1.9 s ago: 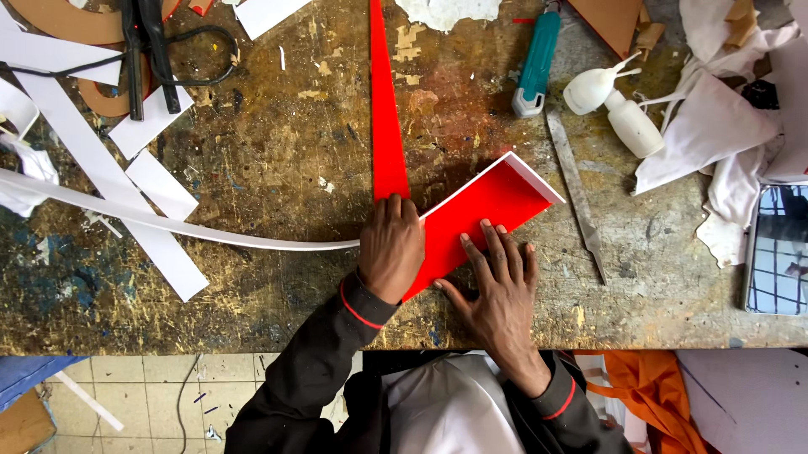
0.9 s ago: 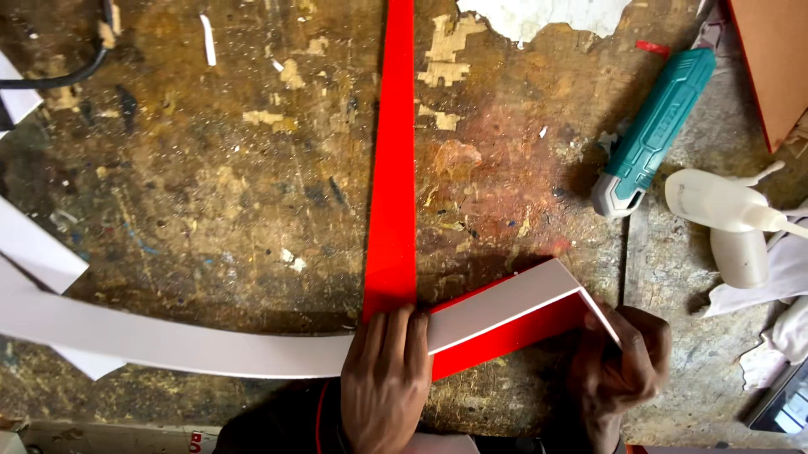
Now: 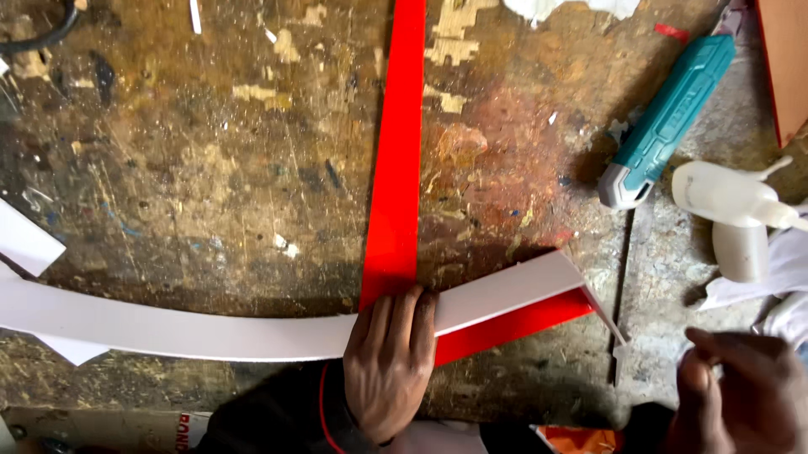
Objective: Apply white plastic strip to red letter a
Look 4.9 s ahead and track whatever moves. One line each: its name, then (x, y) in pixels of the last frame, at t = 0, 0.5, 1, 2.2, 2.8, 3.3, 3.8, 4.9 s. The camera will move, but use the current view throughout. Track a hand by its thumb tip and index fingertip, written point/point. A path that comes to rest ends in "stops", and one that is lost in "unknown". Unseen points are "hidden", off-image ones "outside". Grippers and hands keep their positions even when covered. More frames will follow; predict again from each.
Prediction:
red acrylic letter A: (457, 346) (458, 348) (459, 354) (467, 356) (460, 367) (460, 340) (455, 316) (474, 336)
long white plastic strip: (278, 339) (276, 344) (276, 342) (214, 390) (207, 404) (239, 357) (241, 345) (278, 331)
left hand: (420, 312)/(427, 299) (417, 325)/(430, 300) (419, 325)/(431, 303) (424, 352)/(430, 335) (432, 370)/(430, 351) (426, 330)/(429, 332) (414, 307)/(425, 288) (465, 303)/(474, 289)
right hand: (691, 369)/(707, 314) (536, 258)/(528, 265) (524, 274)/(554, 282) (585, 342)/(556, 319) (616, 313)/(553, 299) (528, 370)/(524, 351) (469, 385)/(507, 342) (455, 361)/(493, 328)

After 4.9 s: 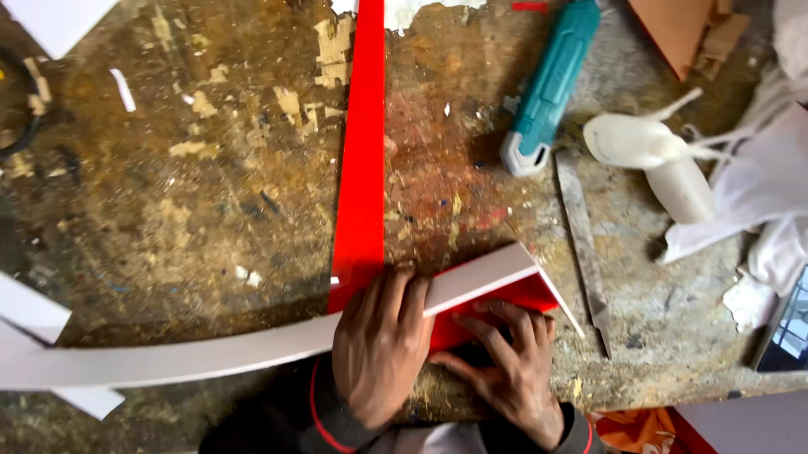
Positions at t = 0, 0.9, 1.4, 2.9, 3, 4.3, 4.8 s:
red acrylic letter A: (447, 330) (371, 290) (367, 293) (381, 310) stops
long white plastic strip: (234, 353) (261, 308) (265, 303) (188, 353) (192, 355) (194, 361) (189, 371)
white glue bottle with pointed nozzle: (631, 141) (631, 141) (631, 141) (572, 366) (551, 354) (514, 355) (547, 345)
left hand: (419, 298)/(423, 282) (481, 266)/(485, 245) (497, 274)/(496, 245) (466, 264)/(467, 240) (467, 262)/(469, 241) (457, 273)/(475, 238) (455, 277)/(476, 250)
right hand: (434, 358)/(463, 319) (473, 343)/(472, 328) (472, 350)/(471, 332) (564, 393)/(597, 374) (537, 374)/(573, 361) (500, 367)/(530, 358) (524, 352)/(554, 341)

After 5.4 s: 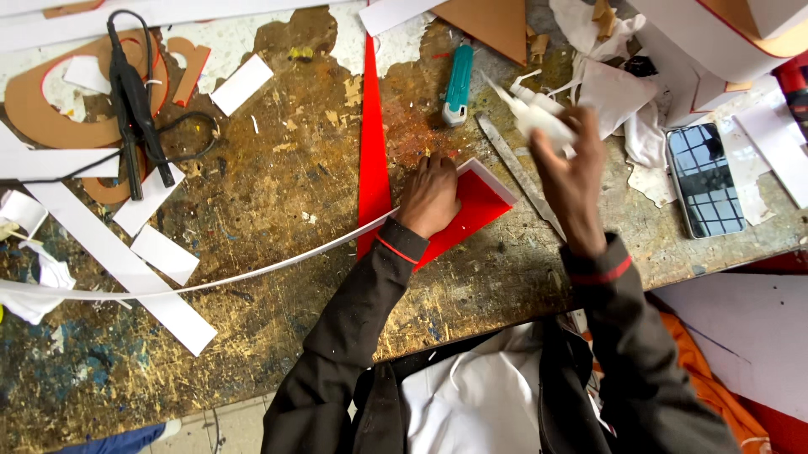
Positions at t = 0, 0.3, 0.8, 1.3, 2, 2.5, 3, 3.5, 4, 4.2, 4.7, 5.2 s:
red acrylic letter A: (396, 227) (396, 227) (396, 227) (396, 227) (396, 227) (396, 227) (414, 239) (398, 236) (406, 250) (405, 249) (403, 235) (405, 240)
long white plastic strip: (278, 266) (277, 262) (281, 266) (277, 266) (279, 268) (278, 267) (265, 269) (264, 254) (282, 262) (281, 257) (287, 239) (287, 249)
white glue bottle with pointed nozzle: (540, 125) (497, 93) (493, 101) stops
white glue bottle with tethered cap: (544, 103) (544, 103) (546, 140) (496, 220) (531, 145) (527, 135) stops
left hand: (443, 195)/(447, 178) (447, 189)/(445, 168) (443, 197)/(444, 172) (442, 201)/(443, 172) (443, 201)/(444, 176) (439, 203)/(441, 180) (386, 228)/(382, 217) (374, 231)/(372, 229) (375, 238)/(380, 227) (373, 232)/(380, 224) (373, 226)/(383, 218) (375, 222)/(382, 215)
right hand: (533, 132)/(562, 117) (495, 108)/(515, 73) (534, 169)/(546, 148) (476, 214)/(495, 224) (515, 145)/(540, 142) (465, 165)/(458, 173) (476, 172)/(473, 183) (457, 177)/(448, 159) (473, 194)/(471, 178) (475, 195)/(474, 180) (447, 172)/(441, 170) (444, 192)/(427, 180)

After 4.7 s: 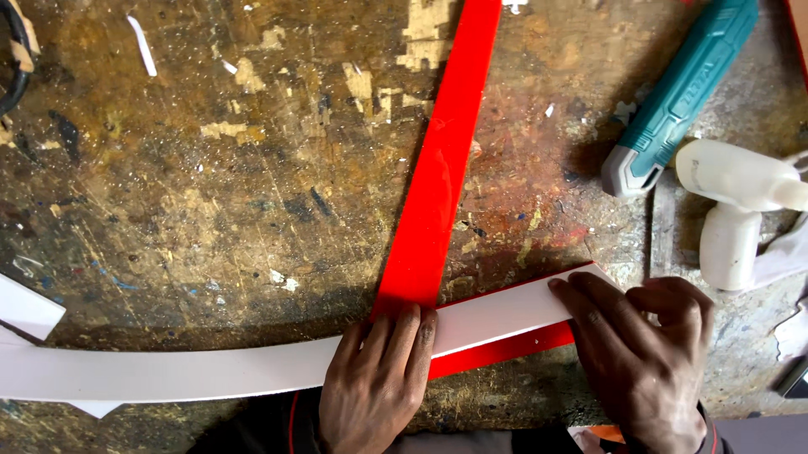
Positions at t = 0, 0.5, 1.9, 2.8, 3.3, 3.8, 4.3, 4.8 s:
long white plastic strip: (246, 372) (246, 368) (248, 366) (213, 370) (204, 357) (200, 384) (204, 377) (206, 376)
white glue bottle with pointed nozzle: (736, 175) (736, 175) (736, 175) (736, 175) (603, 407) (522, 379) (517, 367) (519, 363)
left hand: (407, 334)/(423, 309) (413, 335)/(424, 306) (410, 328)/(417, 310) (402, 303)/(405, 320) (416, 294)/(404, 291) (423, 303)/(412, 304) stops
right hand: (577, 302)/(559, 278) (542, 300)/(523, 271) (542, 290)/(525, 270) (745, 230)/outside (585, 422)/(638, 401) (501, 395)/(534, 367) (497, 379)/(528, 360) (503, 375)/(532, 358)

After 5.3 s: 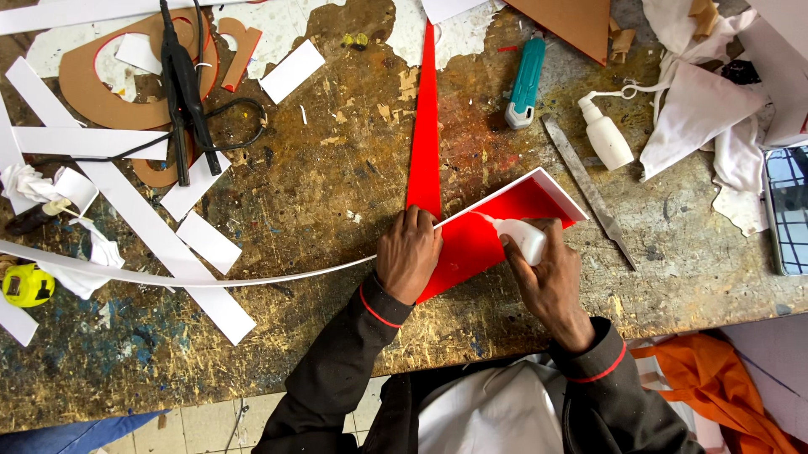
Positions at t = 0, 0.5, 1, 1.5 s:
white glue bottle with pointed nozzle: (521, 238) (546, 231) (512, 246) (524, 241)
right hand: (505, 243)/(528, 230) (525, 230)/(552, 219) (494, 249)/(520, 235) (502, 246)/(526, 232)

